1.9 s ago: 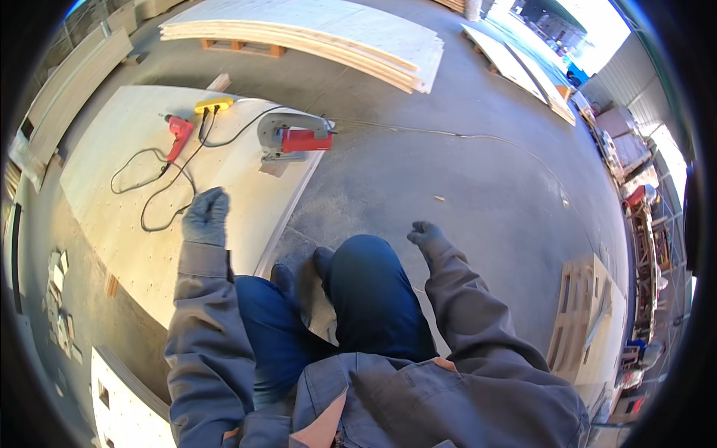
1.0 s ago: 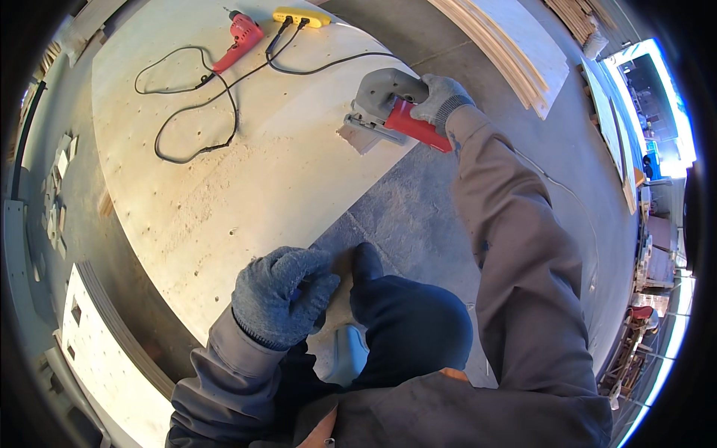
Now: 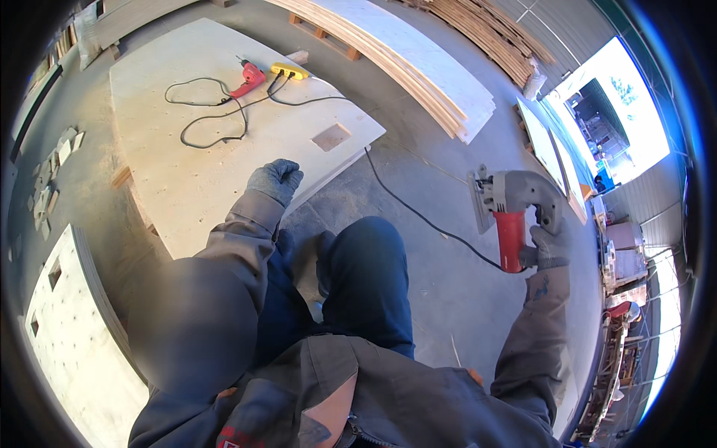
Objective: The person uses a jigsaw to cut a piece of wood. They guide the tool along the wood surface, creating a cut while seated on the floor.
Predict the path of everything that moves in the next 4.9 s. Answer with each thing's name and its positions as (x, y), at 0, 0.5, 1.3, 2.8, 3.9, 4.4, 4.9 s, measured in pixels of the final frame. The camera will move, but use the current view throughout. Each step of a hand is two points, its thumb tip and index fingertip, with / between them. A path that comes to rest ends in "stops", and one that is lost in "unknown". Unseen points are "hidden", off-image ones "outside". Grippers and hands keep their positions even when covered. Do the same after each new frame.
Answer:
red and gray corded jigsaw: (515, 213) (508, 232) (463, 72) (472, 238) (353, 163) (227, 210) (232, 211)
left hand: (298, 175)/(293, 169) (292, 188)/(287, 182) (307, 189)/(306, 183) (266, 210)/(265, 201) (182, 233)/(179, 225) (171, 231)/(167, 225) (166, 244)/(162, 238)
right hand: (535, 230)/(542, 217) (515, 248)/(523, 240) (479, 84)/(491, 82) (493, 228)/(497, 211) (401, 153)/(400, 132) (287, 185)/(295, 172) (289, 193)/(295, 181)

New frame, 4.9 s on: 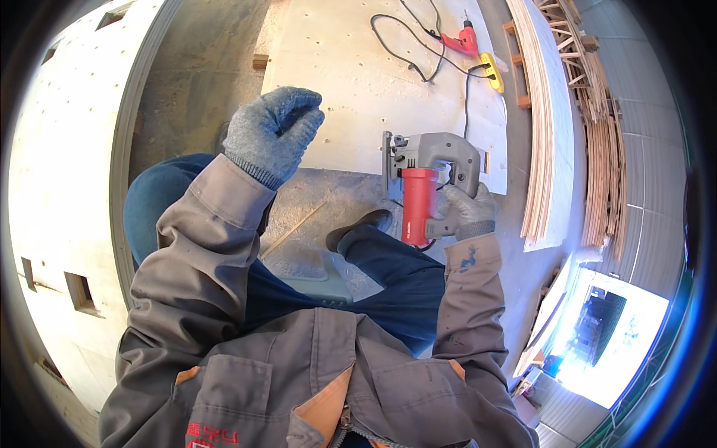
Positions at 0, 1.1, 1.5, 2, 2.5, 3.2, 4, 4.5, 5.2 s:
red and gray corded jigsaw: (429, 177) (419, 177) (411, 179) (401, 175) stops
left hand: (318, 118)/(315, 104) (325, 125)/(323, 112) (320, 127)/(318, 112) (352, 195)/(356, 155) (368, 185)/(376, 157) stops
right hand: (445, 189)/(456, 183) (434, 190)/(444, 186) (420, 191)/(433, 188) (408, 184)/(420, 182) (410, 185)/(415, 171) (414, 176)/(416, 170) stops

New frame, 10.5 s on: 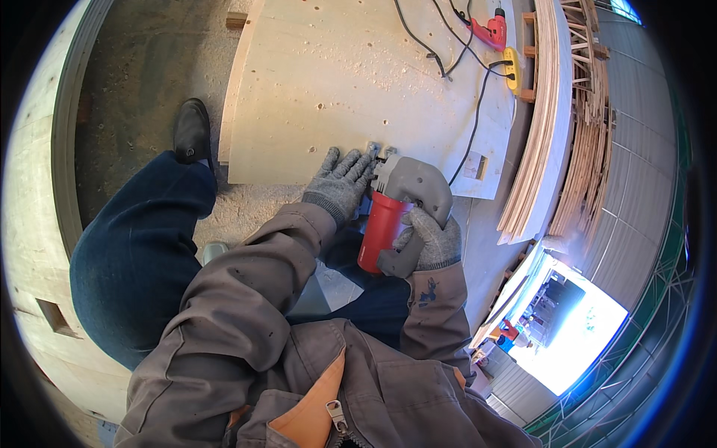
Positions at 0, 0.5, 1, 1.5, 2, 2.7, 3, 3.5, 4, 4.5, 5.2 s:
red and gray corded jigsaw: (400, 203) (399, 202) (399, 202) (401, 201) (401, 200) (403, 197) (404, 194) (405, 192) (405, 191) stops
right hand: (414, 213)/(417, 201) (413, 212)/(416, 201) (413, 213)/(415, 200) (415, 211)/(416, 200) (415, 209)/(417, 197) (416, 206)/(419, 195) (417, 204)/(419, 193) (418, 202)/(420, 191) (417, 202)/(419, 190) (417, 201)/(420, 187) (421, 194)/(422, 188)

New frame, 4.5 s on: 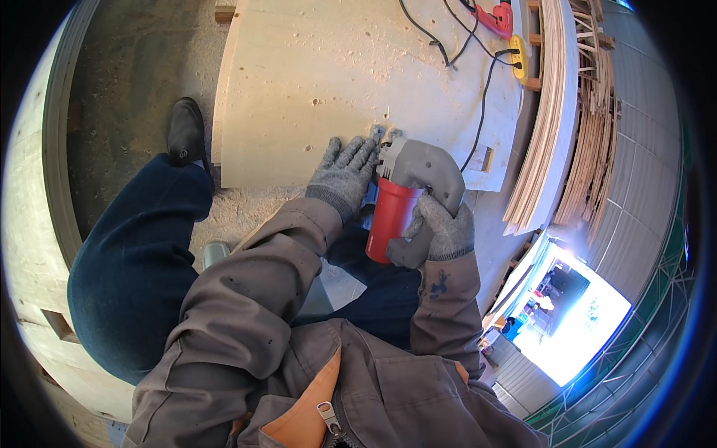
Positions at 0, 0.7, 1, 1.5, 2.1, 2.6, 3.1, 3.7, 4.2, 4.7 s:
red and gray corded jigsaw: (409, 189) (411, 185) (413, 184) (414, 180) (415, 178) (417, 175) (418, 172) (419, 169) stops
left hand: (370, 187)/(375, 152) (366, 180)/(376, 148) (367, 177)/(377, 146) (369, 176)/(377, 144) (369, 175)/(377, 141) (370, 171)/(378, 140) (371, 169)/(378, 137) (370, 170)/(378, 133) (372, 166)/(380, 128) (371, 163)/(379, 128)
right hand: (421, 201)/(424, 186) (425, 194)/(426, 186) (429, 191)/(429, 184) (429, 191)/(432, 175) (430, 190)/(432, 178) (431, 187)/(433, 174) (431, 185)/(434, 169) (434, 180)/(435, 167) (435, 176)/(435, 164) (436, 172)/(436, 159)

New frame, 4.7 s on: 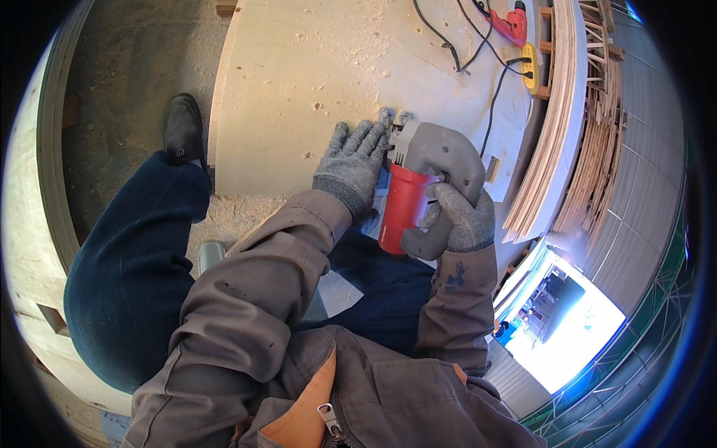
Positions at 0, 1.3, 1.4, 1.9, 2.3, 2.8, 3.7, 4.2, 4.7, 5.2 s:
red and gray corded jigsaw: (425, 177) (422, 176) (423, 176) (425, 175) (427, 186) (448, 283) (375, 284) (344, 227) (342, 217) (297, 197)
left hand: (374, 170)/(384, 134) (369, 167)/(384, 132) (371, 169)/(384, 133) (374, 170)/(386, 133) (378, 181)/(388, 138) (381, 256)/(403, 213) (329, 262)/(332, 250) (304, 213)/(305, 200) (304, 209)/(304, 196) (261, 180)/(254, 167)
right hand: (442, 186)/(442, 171) (438, 184)/(439, 172) (436, 185)/(439, 171) (446, 184)/(444, 175) (436, 210)/(448, 191) (446, 315)/(460, 293) (381, 346)/(394, 315) (347, 288)/(361, 261) (346, 266)/(359, 241) (286, 252)/(308, 217)

